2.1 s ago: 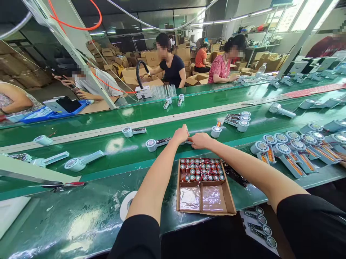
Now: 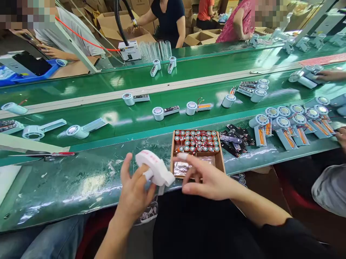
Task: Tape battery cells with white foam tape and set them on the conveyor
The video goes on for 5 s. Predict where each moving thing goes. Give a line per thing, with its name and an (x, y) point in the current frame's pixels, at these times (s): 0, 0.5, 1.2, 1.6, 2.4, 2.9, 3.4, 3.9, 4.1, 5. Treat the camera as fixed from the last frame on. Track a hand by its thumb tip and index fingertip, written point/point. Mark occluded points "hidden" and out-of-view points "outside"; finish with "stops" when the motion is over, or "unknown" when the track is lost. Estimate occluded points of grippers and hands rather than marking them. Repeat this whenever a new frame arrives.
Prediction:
white foam tape roll: (151, 167) (126, 165) (163, 169) (172, 170) (176, 170) (147, 173) (138, 173) stops
light blue fan housing: (84, 129) (84, 129) (84, 129) (84, 129) (84, 129) (84, 129) (84, 129) (84, 129) (84, 129) (123, 124)
orange battery cell: hidden hidden (179, 143) (192, 166) (202, 155) (236, 131) (187, 186) (187, 194) (184, 194) (198, 177)
left hand: (150, 178)/(152, 175) (144, 174)/(136, 163) (164, 183)/(167, 173) (164, 182)/(175, 177) (188, 182)/(179, 177) (160, 189)/(155, 185) (175, 182)/(172, 181) (185, 187)/(180, 199) (177, 187)/(178, 194) (132, 127)/(129, 123)
right hand: (184, 191)/(177, 167) (195, 207)/(187, 192) (183, 142)/(179, 137) (183, 159)/(183, 151) (199, 156)/(212, 137) (229, 139)/(243, 117) (191, 199)/(180, 166) (190, 209)/(172, 179) (186, 209)/(171, 177) (197, 180)/(191, 169)

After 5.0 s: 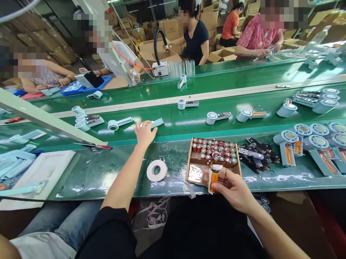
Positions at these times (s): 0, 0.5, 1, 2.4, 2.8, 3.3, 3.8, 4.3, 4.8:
white foam tape roll: (157, 170) (157, 170) (157, 170) (157, 170) (157, 168) (162, 154) (165, 156) (169, 156) (167, 161)
light blue fan housing: (151, 125) (179, 126) (180, 125) (200, 116) (207, 114) stops
orange battery cell: (214, 180) (206, 179) (195, 120) (207, 118) (210, 118) (216, 117) stops
left hand: (157, 128)/(155, 125) (179, 128)/(178, 129) (181, 124)/(181, 125) (173, 143)/(174, 137) (159, 178)/(159, 172) (166, 164)/(164, 158) (171, 165)/(169, 159) (173, 165)/(172, 161) (172, 169)/(171, 166)
right hand: (212, 183)/(208, 173) (205, 185)/(201, 178) (195, 125)/(194, 115) (206, 120)/(203, 117) (210, 116)/(208, 109) (179, 206)/(186, 206) (196, 148)/(196, 144) (196, 152)/(196, 147) (204, 145)/(208, 139)

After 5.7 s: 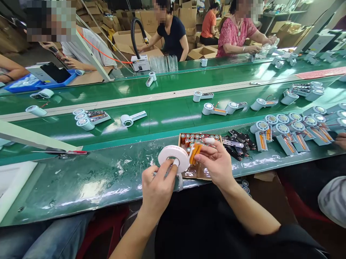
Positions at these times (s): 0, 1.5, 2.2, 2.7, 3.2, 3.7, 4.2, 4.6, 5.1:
white foam tape roll: (174, 159) (139, 169) stops
light blue fan housing: (132, 119) (136, 113) (163, 120) (168, 120) (171, 120) (172, 117) (177, 122) (180, 121) (183, 121)
orange battery cell: (195, 153) (209, 149) stops
left hand: (172, 170)/(177, 166) (135, 117)/(138, 115) (162, 125)/(162, 123) (168, 124)/(166, 121) (172, 124)/(169, 121) (171, 123)/(171, 121) (176, 125)/(176, 123) (177, 124)/(179, 122) (179, 124)/(180, 123)
right hand: (196, 156)/(204, 141) (210, 151)/(212, 140) stops

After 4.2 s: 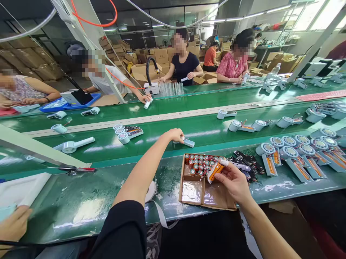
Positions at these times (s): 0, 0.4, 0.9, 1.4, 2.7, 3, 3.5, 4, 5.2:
white foam tape roll: (150, 191) (150, 191) (150, 191) (150, 191) (150, 191) (150, 191) (150, 191) (148, 188) (161, 195)
light blue fan housing: (184, 141) (187, 141) (190, 140) (192, 139) (200, 137) (201, 136) (204, 135) (204, 126) (207, 131)
orange battery cell: (215, 172) (216, 171) (216, 170) (218, 165) (205, 137) hidden hidden hidden hidden
left hand: (182, 144)/(183, 142) (184, 143)/(186, 141) (186, 143)/(187, 142) (190, 137)/(190, 136) (199, 133)/(199, 133) (200, 133)/(201, 133) (203, 130)/(202, 130) (152, 195)/(150, 187) (158, 199)/(161, 191)
right hand: (216, 176)/(219, 162) (216, 176)/(218, 163) (216, 176)/(219, 163) (219, 166)/(222, 154) (206, 140)/(202, 136) (203, 140)/(203, 137) (204, 141)/(204, 137) (206, 134)/(207, 131) (205, 129)/(205, 126)

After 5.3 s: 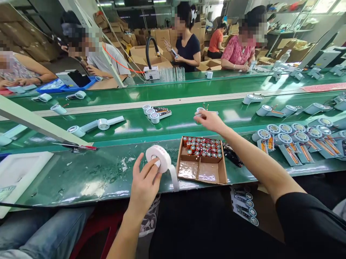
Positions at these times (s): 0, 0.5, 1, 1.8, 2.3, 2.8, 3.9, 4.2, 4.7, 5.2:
white foam tape roll: (158, 158) (158, 160) (160, 163) (178, 163) (183, 161) (144, 158) (141, 157) stops
light blue fan housing: (109, 123) (109, 123) (109, 123) (109, 123) (109, 123) (109, 123) (154, 122) (160, 125) (162, 125) (164, 126)
orange battery cell: hidden hidden hidden (194, 162) (206, 146) (215, 149) (211, 151) (213, 149) (172, 120) (171, 121)
left hand: (157, 172)/(161, 167) (161, 170)/(163, 163) (161, 175)/(164, 169) (170, 173)/(179, 170) (192, 173)/(189, 168) (142, 164)/(141, 161) (152, 128)/(152, 127) (160, 131)/(160, 130) (161, 132)/(162, 133) (162, 132)/(164, 133)
right hand: (196, 121)/(195, 119) (194, 216)/(200, 211) (191, 159)/(188, 156) (192, 162)/(186, 154) (205, 148)/(210, 136) (217, 150)/(222, 138) (210, 157)/(213, 146) (213, 153)/(216, 141) (172, 124)/(169, 115) (171, 124)/(168, 117)

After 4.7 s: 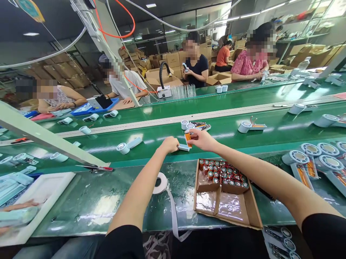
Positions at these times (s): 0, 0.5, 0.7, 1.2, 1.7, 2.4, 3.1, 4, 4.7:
light blue fan housing: (178, 146) (180, 146) (181, 146) (184, 145) (186, 145) (189, 143) (191, 143) (191, 140) (191, 140)
orange battery cell: (189, 139) (186, 138) (187, 138) (187, 141) (192, 145) (193, 143) hidden (186, 137) (186, 137)
brown cardboard divider: (219, 190) (219, 190) (219, 190) (219, 190) (219, 190) (219, 190) (219, 190) (218, 187) (229, 187)
left hand: (176, 150)/(177, 151) (177, 150)/(178, 150) (179, 150)/(179, 150) (184, 144)/(183, 144) unknown
right hand: (189, 143)/(185, 134) (187, 142)/(183, 134) (188, 141)/(185, 134) (189, 146)/(186, 141) (194, 148)/(188, 142) (194, 148)/(195, 145) (197, 147)/(197, 143) (222, 186)/(217, 185) (229, 184)/(224, 180)

